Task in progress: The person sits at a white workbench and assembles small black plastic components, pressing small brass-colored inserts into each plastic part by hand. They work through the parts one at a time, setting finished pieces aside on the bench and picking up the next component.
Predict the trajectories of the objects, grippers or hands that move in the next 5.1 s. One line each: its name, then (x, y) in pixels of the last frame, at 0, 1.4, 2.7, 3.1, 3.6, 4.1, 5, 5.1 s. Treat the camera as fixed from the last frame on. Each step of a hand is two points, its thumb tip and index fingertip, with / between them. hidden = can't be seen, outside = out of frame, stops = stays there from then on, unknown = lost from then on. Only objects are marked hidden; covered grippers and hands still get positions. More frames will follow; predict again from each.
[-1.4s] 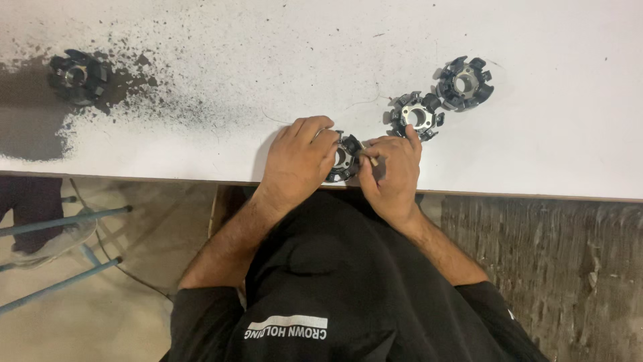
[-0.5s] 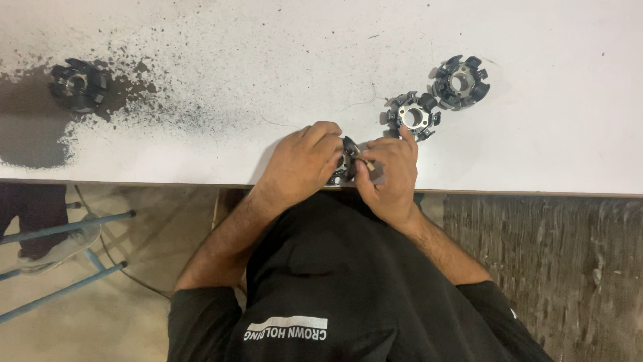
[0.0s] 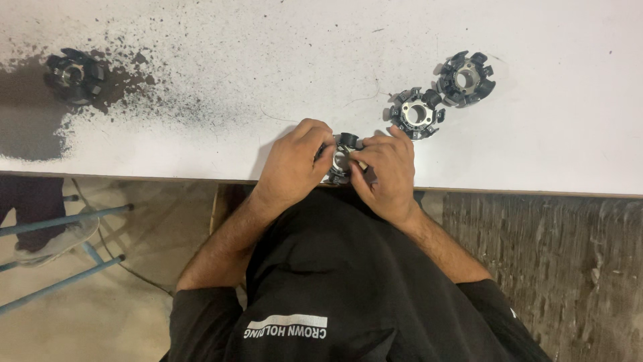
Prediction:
black stator core with metal hub: (342, 159) (344, 156) (511, 45) (380, 123) (366, 137) (376, 132) (554, 70) (636, 74)
black stator core with metal hub: (417, 114) (417, 114) (494, 51) (371, 123) (357, 139) (365, 135) (534, 74) (624, 76)
black stator core with metal hub: (465, 78) (465, 78) (484, 61) (364, 126) (353, 141) (358, 138) (528, 76) (626, 76)
small blade with yellow taped grip: (357, 161) (333, 103) (337, 65) stops
left hand: (331, 149)/(328, 144) (279, 129)/(277, 123) (278, 134)/(276, 127) (264, 134)/(265, 127) (273, 132)/(272, 125) (277, 134)/(276, 128) (262, 134)/(262, 128) (263, 133)/(262, 127)
right hand: (353, 163)/(356, 156) (343, 133)/(358, 117) (466, 85)/(502, 65) (350, 158)/(377, 138) (347, 173)/(369, 152) (355, 163)/(378, 137) (502, 91)/(539, 60) (595, 100)/outside

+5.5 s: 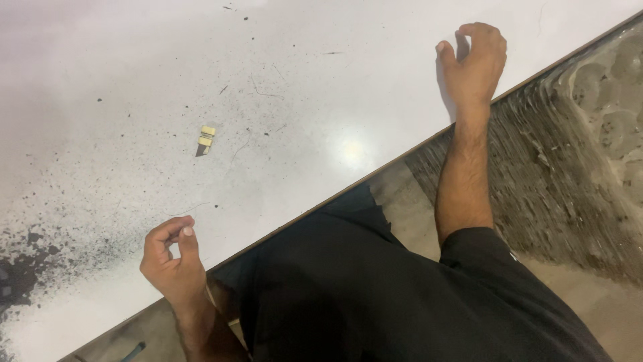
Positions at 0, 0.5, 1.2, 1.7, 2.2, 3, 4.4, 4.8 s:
black stator core with metal hub: outside outside outside outside outside (196, 150) stops
left hand: (187, 227)/(183, 223) (188, 225)/(185, 221) (131, 287)/(123, 288) (249, 232)/(218, 202) outside (57, 288)/(58, 279) outside (230, 299)/(229, 304)
right hand: (442, 47)/(459, 28) (441, 45)/(456, 30) (266, 209)/(251, 144) (278, 217)/(259, 194) (290, 191)/(282, 174) (291, 182)/(285, 172) (289, 191)/(283, 176) (283, 196)/(277, 179)

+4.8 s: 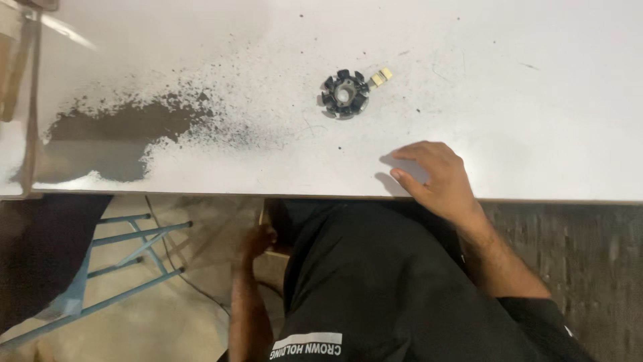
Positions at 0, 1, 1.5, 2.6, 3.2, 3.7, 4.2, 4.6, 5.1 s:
black stator core with metal hub: (345, 94) (355, 141) (368, 159) (373, 162) (376, 171) stops
small blade with yellow taped grip: (380, 78) (428, 101) (437, 142) (424, 150) (401, 179) (396, 176) (399, 174) (398, 177) (395, 177)
left hand: (284, 231)/(280, 233) (373, 161)/(343, 121) (381, 175)/(365, 161) (376, 168)/(369, 155) (377, 173)/(374, 164) (376, 176)/(374, 168) (378, 168)/(373, 166) (376, 172)/(370, 168) (376, 174)/(370, 170)
right hand: (393, 172)/(396, 155) (429, 109)/(439, 101) (435, 147)/(445, 138) (423, 156)/(431, 142) (395, 179)/(401, 169) (392, 176)/(396, 167) (394, 176)/(399, 164) (395, 179)/(399, 170) (392, 179)/(393, 172)

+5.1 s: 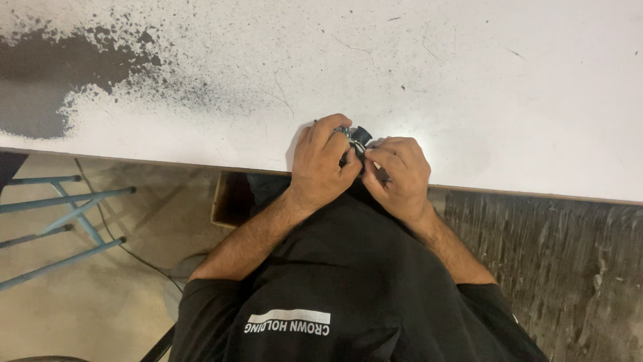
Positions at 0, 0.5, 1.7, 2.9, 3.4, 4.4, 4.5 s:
left hand: (350, 152)/(344, 147) (349, 150)/(344, 148) (343, 143)/(340, 128) (340, 146)/(340, 136) (338, 147)/(336, 140) (340, 148)/(338, 146) (341, 148)/(339, 146)

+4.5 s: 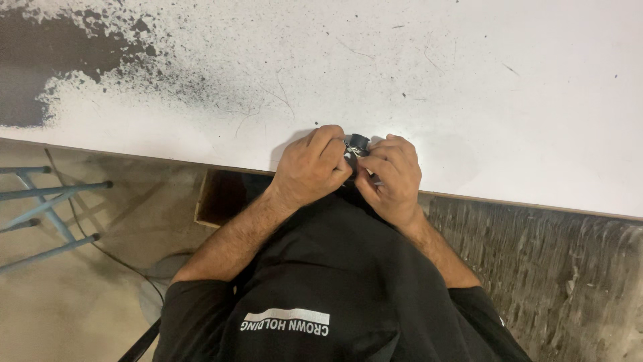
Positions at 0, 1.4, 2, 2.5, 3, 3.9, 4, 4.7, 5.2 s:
black stator core with metal hub: (354, 155) outside hidden hidden hidden hidden hidden hidden hidden
small blade with yellow taped grip: (365, 167) (610, 157) (595, 155) (585, 151) (585, 157) (258, 80) (212, 182) (379, 131) (379, 135)
small black plastic bobbin: hidden hidden hidden hidden hidden (165, 36) (165, 36) (189, 55) (343, 151)
left hand: (338, 151)/(337, 149) (288, 132)/(292, 131) (288, 138)/(293, 138) (303, 143)/(307, 141) (204, 199)/(199, 201) (161, 169)/(166, 168) (139, 163)/(146, 165) (206, 63)/(187, 44) (339, 160)/(346, 140)
right hand: (359, 166)/(362, 161) (592, 165)/(602, 160) (583, 168)/(589, 163) (576, 162)/(583, 156) (568, 158)/(582, 156) (257, 156)/(256, 100) (240, 245)/(207, 186) (378, 138)/(384, 127) (385, 153)/(378, 143)

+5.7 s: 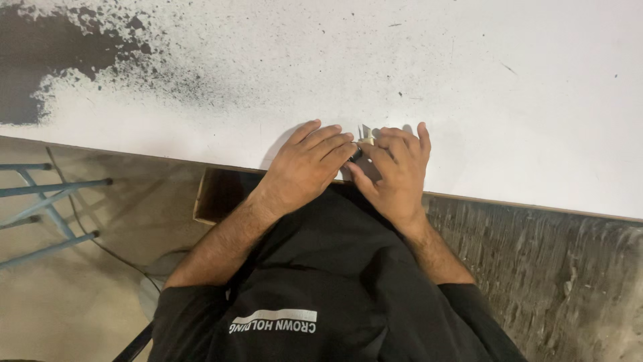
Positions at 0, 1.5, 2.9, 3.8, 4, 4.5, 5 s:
small blade with yellow taped grip: (368, 136) (365, 182) (364, 187) (361, 174) (360, 172) (359, 168) (372, 128)
left hand: (342, 160)/(352, 145) (345, 168)/(345, 162) (343, 165)/(340, 161) (345, 165)/(345, 158) (345, 165)/(345, 159) (340, 165)/(340, 160) (339, 166)/(334, 139)
right hand: (349, 167)/(361, 145) (360, 179)/(365, 176) (356, 184)/(364, 182) (358, 175)/(362, 177) (358, 175)/(362, 177) (364, 174)/(365, 174) (349, 171)/(365, 140)

